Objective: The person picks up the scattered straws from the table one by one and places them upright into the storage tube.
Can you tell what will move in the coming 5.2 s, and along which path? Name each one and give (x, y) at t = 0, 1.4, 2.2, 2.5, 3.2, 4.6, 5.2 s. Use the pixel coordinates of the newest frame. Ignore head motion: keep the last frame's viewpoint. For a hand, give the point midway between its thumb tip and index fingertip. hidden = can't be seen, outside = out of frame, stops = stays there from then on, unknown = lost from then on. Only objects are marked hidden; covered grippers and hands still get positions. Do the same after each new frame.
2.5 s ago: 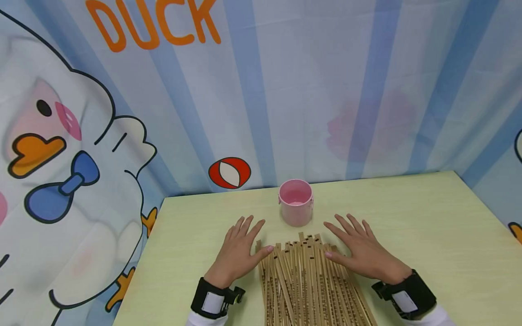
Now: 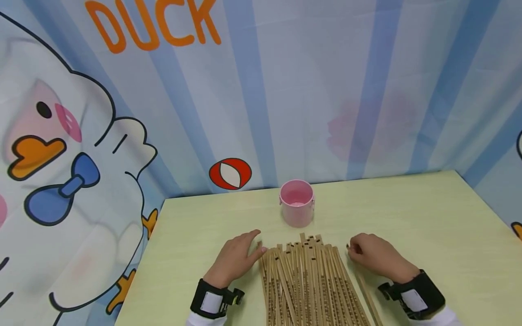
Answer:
paper-wrapped straw: (365, 288) (307, 182) (308, 185) (313, 183) stops
paper-wrapped straw: hidden hidden hidden hidden (263, 290) (262, 294) (252, 276)
left hand: (263, 234) (263, 233) (262, 233) (262, 235) (258, 243) (255, 255) (245, 230)
right hand: (345, 247) (309, 165) (307, 178) (322, 182) (353, 210) stops

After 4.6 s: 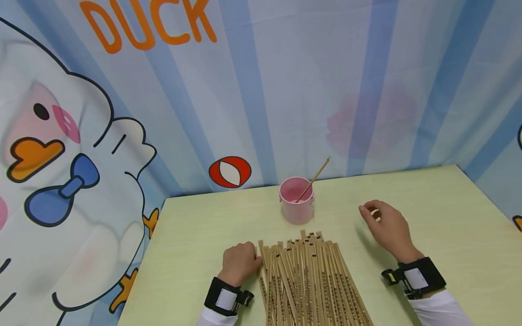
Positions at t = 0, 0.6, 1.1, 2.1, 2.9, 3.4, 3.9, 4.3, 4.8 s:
paper-wrapped straw: (263, 292) (253, 273) (252, 185) (282, 182) (313, 189) stops
left hand: (255, 253) (245, 228) (239, 173) (280, 177) (278, 190) (261, 243) (264, 262) (259, 248) (258, 245)
right hand: (354, 205) (350, 208) (350, 208) (348, 209) (348, 210) (347, 211) (343, 216) (338, 242) (337, 252)

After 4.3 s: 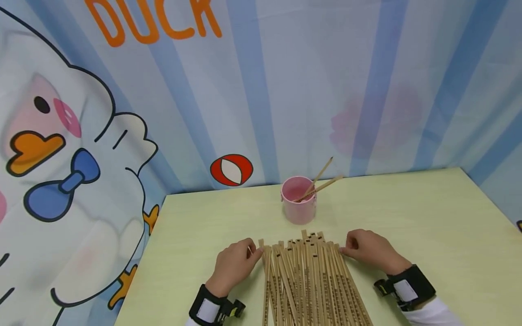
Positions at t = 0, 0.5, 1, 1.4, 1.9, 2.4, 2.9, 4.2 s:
paper-wrapped straw: (354, 283) (353, 285) (362, 273) (368, 228) (346, 174) (311, 172) (308, 178) (320, 185)
right hand: (339, 243) (338, 253) (345, 231) (365, 195) (351, 156) (315, 159) (309, 165) (356, 193)

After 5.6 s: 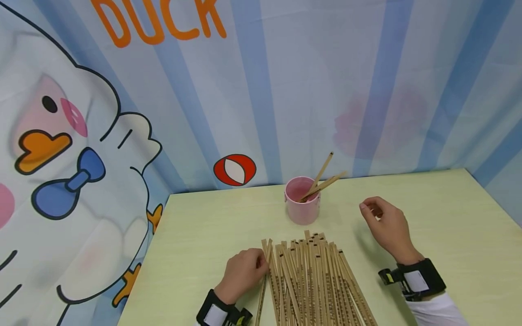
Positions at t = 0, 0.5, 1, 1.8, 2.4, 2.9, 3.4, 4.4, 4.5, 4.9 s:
paper-wrapped straw: (263, 283) (263, 280) (264, 271) (270, 180) (270, 166) (277, 175) (282, 179) stops
left hand: (264, 258) (264, 253) (261, 240) (263, 173) (261, 158) (272, 169) (278, 178) (238, 199) stops

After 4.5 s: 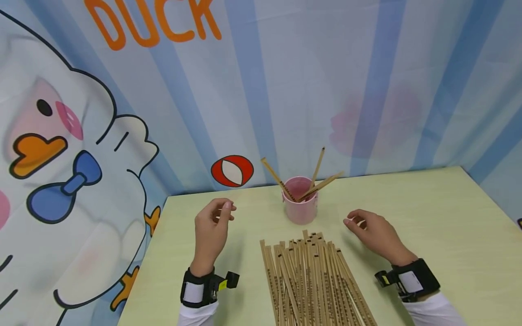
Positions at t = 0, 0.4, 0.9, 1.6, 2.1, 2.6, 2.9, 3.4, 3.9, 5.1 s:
paper-wrapped straw: (358, 287) (358, 287) (358, 289) (361, 286) (373, 267) (352, 179) (334, 155) (304, 176) (304, 183) (314, 184)
right hand: (340, 216) (341, 242) (341, 257) (341, 251) (349, 225) (356, 163) (337, 143) (301, 163) (301, 175) (350, 195)

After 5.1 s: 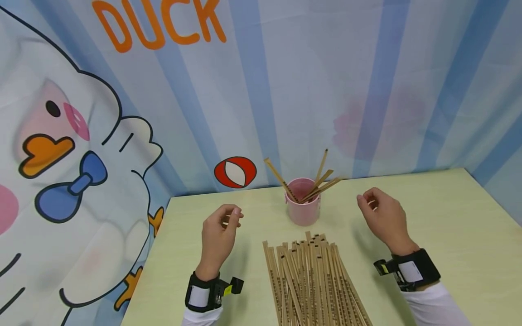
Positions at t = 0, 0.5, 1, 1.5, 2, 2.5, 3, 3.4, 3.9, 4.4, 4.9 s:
paper-wrapped straw: (272, 283) (272, 283) (272, 283) (270, 283) (266, 283) (259, 260) (272, 197) (284, 167) (290, 181) (291, 182) (284, 179)
left hand: (241, 206) (253, 216) (264, 251) (263, 255) (260, 252) (258, 228) (267, 183) (276, 164) (285, 176) (286, 182) (275, 182)
right hand: (353, 196) (347, 207) stops

